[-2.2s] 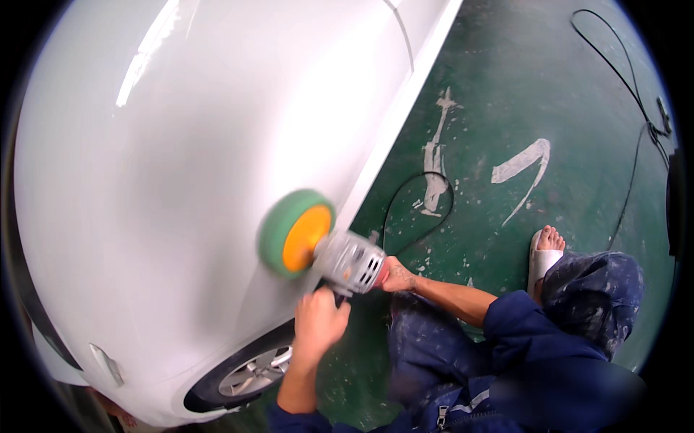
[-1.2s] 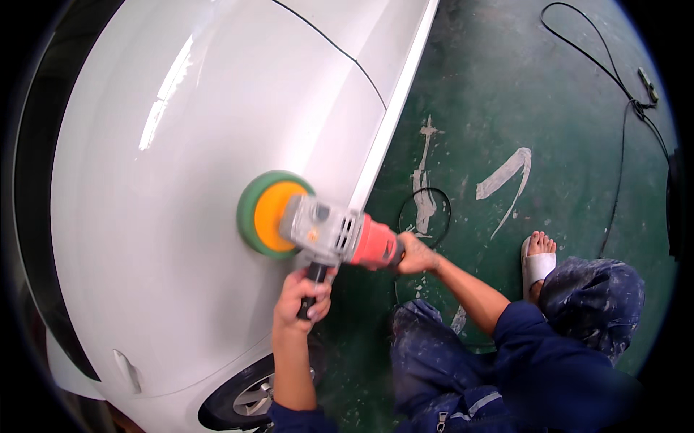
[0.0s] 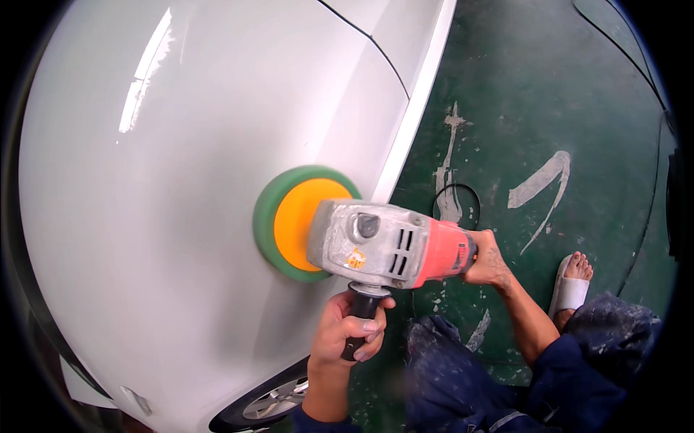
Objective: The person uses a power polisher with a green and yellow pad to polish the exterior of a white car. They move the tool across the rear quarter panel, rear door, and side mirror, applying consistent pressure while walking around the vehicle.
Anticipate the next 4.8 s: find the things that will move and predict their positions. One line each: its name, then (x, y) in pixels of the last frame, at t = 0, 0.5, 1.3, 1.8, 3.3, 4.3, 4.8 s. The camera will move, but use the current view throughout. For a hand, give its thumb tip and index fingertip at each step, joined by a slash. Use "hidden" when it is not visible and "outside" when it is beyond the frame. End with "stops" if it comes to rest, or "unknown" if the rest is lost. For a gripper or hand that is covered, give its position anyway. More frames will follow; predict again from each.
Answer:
red and grey power polisher with green and yellow pad: (367, 239) (370, 262) (368, 267) (414, 54) (450, 115) (452, 62) (446, 91)
left hand: (367, 326)/(389, 303) (390, 344)/(405, 320) (392, 348)/(404, 327) (409, 59)/(471, 80) (470, 100)/(479, 118) (462, 41)/(477, 60) (485, 81)/(497, 87)
right hand: (454, 261)/(450, 247) (460, 268)/(447, 239) (447, 279)/(437, 252) (454, 185)/(454, 167) (429, 214)/(429, 200) (437, 164)/(438, 156) (441, 188)/(436, 159)

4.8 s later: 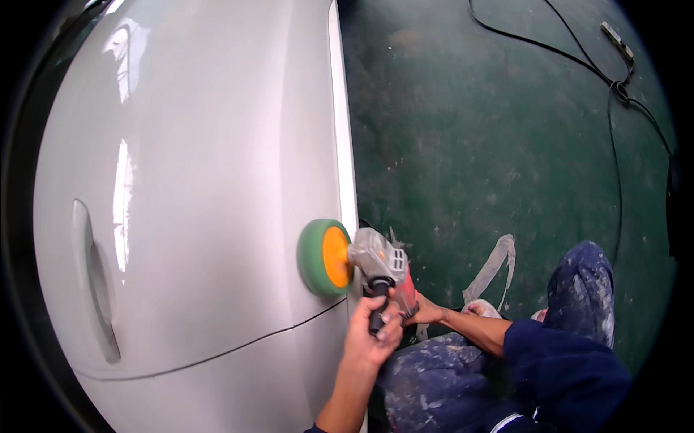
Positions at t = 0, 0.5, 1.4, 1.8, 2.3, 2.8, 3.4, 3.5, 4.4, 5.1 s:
red and grey power polisher with green and yellow pad: (370, 265) (369, 167) (365, 270) (339, 154) (316, 334) (304, 159) (257, 352) (245, 322) (370, 27) (237, 394)
left hand: (378, 295)/(392, 290) (379, 158)/(379, 168) (370, 307)/(388, 296) (327, 190)/(353, 182) (341, 385)/(344, 376) (301, 232)/(317, 215) outside/(280, 429) outside/(263, 427) (397, 33)/(381, 44) outside
right hand: (400, 321)/(391, 297) (391, 250)/(388, 239) (397, 322)/(390, 309) (382, 223)/(379, 215) (380, 315)/(362, 301) (375, 219)/(377, 211) (358, 352)/(352, 339) (360, 346)/(356, 331) (411, 205)/(403, 180) (343, 371)/(322, 352)

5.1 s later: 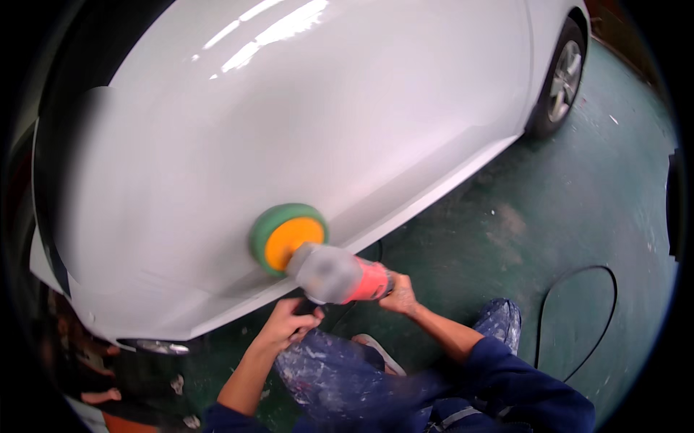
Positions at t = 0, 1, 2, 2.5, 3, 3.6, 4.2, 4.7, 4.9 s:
red and grey power polisher with green and yellow pad: (323, 267) (227, 299) (183, 294) (235, 260) (317, 197) (223, 210) (385, 78) (201, 102) (132, 155)
left hand: (319, 322)/(320, 314) (234, 311)/(225, 306) (184, 307)/(181, 307) (232, 283)/(224, 285) (282, 253)/(270, 232) (206, 255)/(194, 241) (292, 133)/(290, 128) (138, 175)/(137, 166) (105, 214)/(97, 202)
right hand: (379, 291)/(376, 276) (310, 299)/(304, 288) (270, 305)/(269, 293) (351, 284)/(350, 265) (403, 261)/(401, 248) (372, 254)/(370, 234) (462, 212)/(468, 207) (353, 230)/(365, 225) (265, 249)/(275, 234)

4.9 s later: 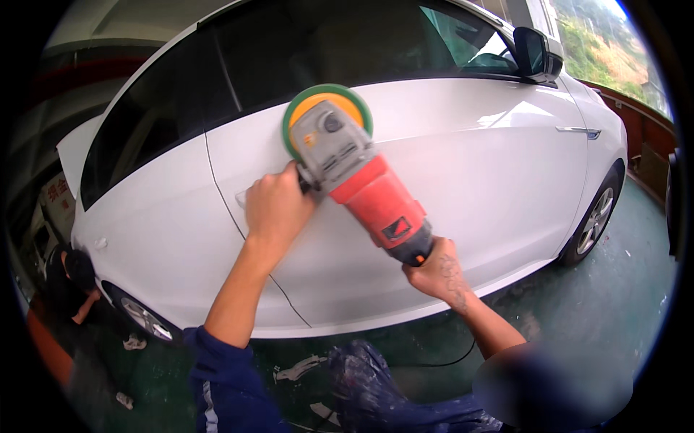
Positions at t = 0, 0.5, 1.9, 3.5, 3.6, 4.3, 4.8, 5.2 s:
red and grey power polisher with green and yellow pad: (352, 170) (225, 183) (286, 168) (372, 198) (387, 196) (335, 241) (526, 186) (335, 267)
left hand: (297, 191)/(292, 178) (189, 198)/(183, 198) (226, 173)/(223, 168) (318, 187)/(311, 180) (335, 184)/(330, 175) (307, 219)/(300, 207) (484, 176)/(474, 168) (311, 229)/(303, 216)
right hand: (410, 261)/(414, 256) (298, 272)/(317, 263) (345, 279)/(370, 274) (489, 257)/(484, 239) (503, 254)/(495, 238) (425, 310)/(437, 283) (494, 306)/(507, 286) (402, 332)/(422, 302)

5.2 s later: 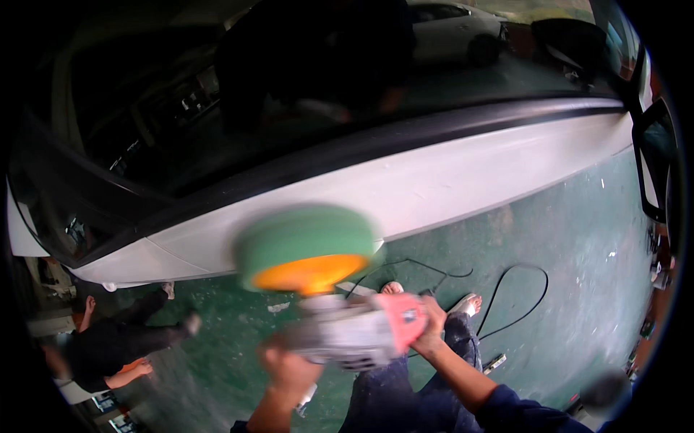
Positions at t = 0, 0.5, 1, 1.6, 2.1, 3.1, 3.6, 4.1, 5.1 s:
red and grey power polisher with green and yellow pad: (342, 314) (349, 309) (463, 252) (423, 273) (268, 318) (413, 259) (303, 284) (499, 226) (403, 269)
left hand: (325, 336)/(314, 328) (337, 336)/(323, 317) (426, 307)/(422, 301) (405, 322)/(396, 313) (266, 340)/(255, 335) (384, 311)/(375, 303) (292, 314)/(281, 313) (464, 288)/(462, 275) (387, 308)/(375, 303)
right hand: (392, 326)/(407, 304) (413, 332)/(432, 311) (482, 293)/(465, 280) (458, 319)/(469, 300) (395, 344)/(396, 322) (449, 298)/(456, 276) (393, 310)/(399, 297) (497, 284)/(498, 272) (463, 317)/(473, 300)

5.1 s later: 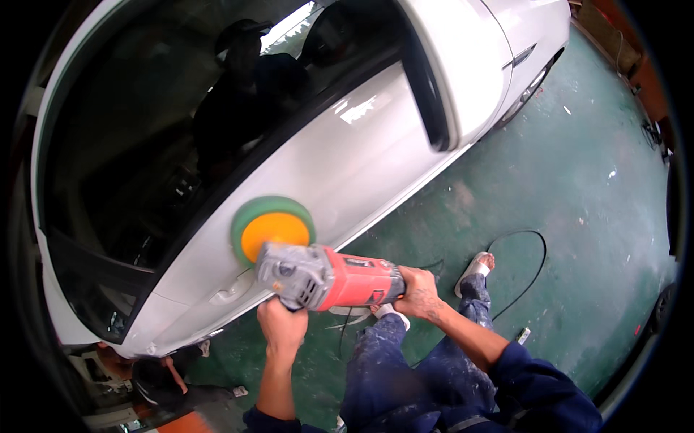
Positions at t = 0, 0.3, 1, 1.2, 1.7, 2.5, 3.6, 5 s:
red and grey power polisher with green and yellow pad: (309, 271) (356, 214) (314, 253) (387, 223) (486, 190) (488, 102) (510, 108) (373, 373)
left hand: (300, 298)/(292, 296) (336, 252)/(326, 244) (304, 281)/(299, 271) (371, 245)/(360, 239) (508, 255)/(490, 228) (581, 114)/(569, 112) (600, 223)/(570, 141) (401, 415)/(390, 417)
right hand: (392, 298)/(396, 281) (422, 272)/(420, 247) (410, 290)/(414, 276) (447, 263)/(441, 241) (479, 268)/(480, 247) (505, 230)/(493, 210) (576, 203)/(572, 173) (466, 165)/(460, 89)

